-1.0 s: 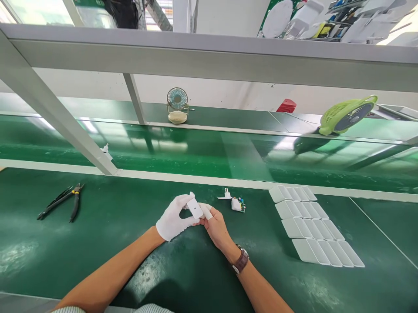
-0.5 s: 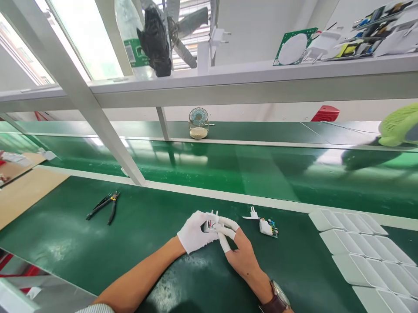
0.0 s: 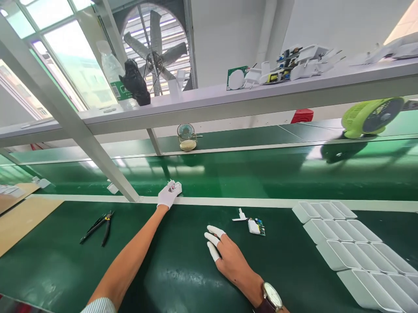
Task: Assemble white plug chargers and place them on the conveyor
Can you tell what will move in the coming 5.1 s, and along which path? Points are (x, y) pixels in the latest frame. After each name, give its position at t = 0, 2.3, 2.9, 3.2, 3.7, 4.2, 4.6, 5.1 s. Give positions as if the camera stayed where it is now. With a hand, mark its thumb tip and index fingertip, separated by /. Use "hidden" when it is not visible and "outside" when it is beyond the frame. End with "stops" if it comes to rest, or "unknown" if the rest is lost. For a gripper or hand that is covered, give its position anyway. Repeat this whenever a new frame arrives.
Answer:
circuit board with white plug cap: (254, 225) (254, 225) (254, 225) (262, 223) (240, 226) (240, 230) (239, 221) (223, 222)
white charger housing: hidden (270, 225) (198, 217) (199, 214) (200, 220) (201, 222) (201, 220) (205, 225)
right hand: (213, 241)/(205, 232) (201, 249)/(205, 249) (232, 237)/(234, 238) (276, 229)/(272, 227) (230, 232)/(229, 213) (245, 235)/(235, 215) (237, 227)/(232, 208) (221, 229)/(218, 207)

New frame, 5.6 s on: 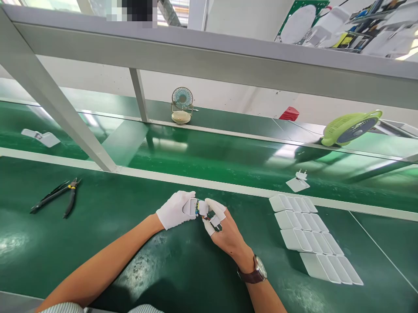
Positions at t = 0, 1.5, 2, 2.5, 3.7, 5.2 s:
circuit board with white plug cap: (204, 209) (202, 210) (201, 209) (200, 209) (192, 197) hidden
right hand: (209, 218)/(205, 198) (206, 217)/(204, 196) (206, 217)/(203, 197) (203, 216)/(201, 197) (197, 214)/(192, 203) (196, 213)/(194, 202)

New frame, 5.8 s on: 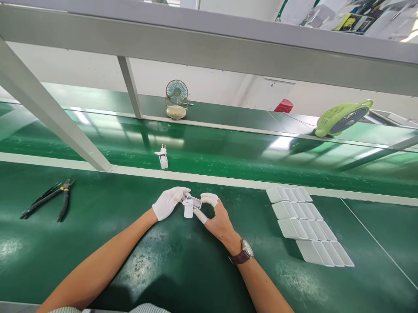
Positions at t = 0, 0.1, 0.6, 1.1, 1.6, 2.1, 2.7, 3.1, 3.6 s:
white charger housing: (191, 206) (192, 206) (189, 207) (191, 203) (195, 204) (197, 201) (190, 207) (189, 202) (153, 152)
left hand: (183, 191)/(190, 190) (183, 191)/(190, 190) (183, 191)/(191, 190) (181, 189)/(189, 188) (199, 216)/(200, 190) (197, 214)/(197, 189) (191, 206)/(195, 196) (191, 204)/(193, 195) (158, 158)/(153, 152)
right hand: (197, 209)/(199, 200) (198, 209)/(200, 199) (197, 209)/(192, 202) (199, 207)/(193, 202) (203, 200)/(195, 198) (202, 202)/(198, 196) (199, 209)/(197, 199) (202, 207)/(202, 194) (200, 211)/(194, 204)

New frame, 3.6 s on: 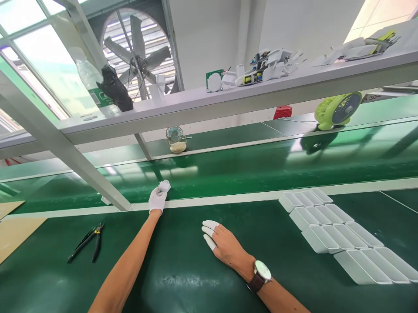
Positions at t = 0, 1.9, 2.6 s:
white charger housing: (165, 186) (127, 189) (127, 189)
white charger housing: hidden (243, 215) (193, 207)
left hand: (166, 190)/(162, 186) (239, 215)/(241, 210) (196, 211)/(193, 198)
right hand: (208, 233)/(201, 228) (205, 240)/(203, 238) (204, 233)/(204, 232)

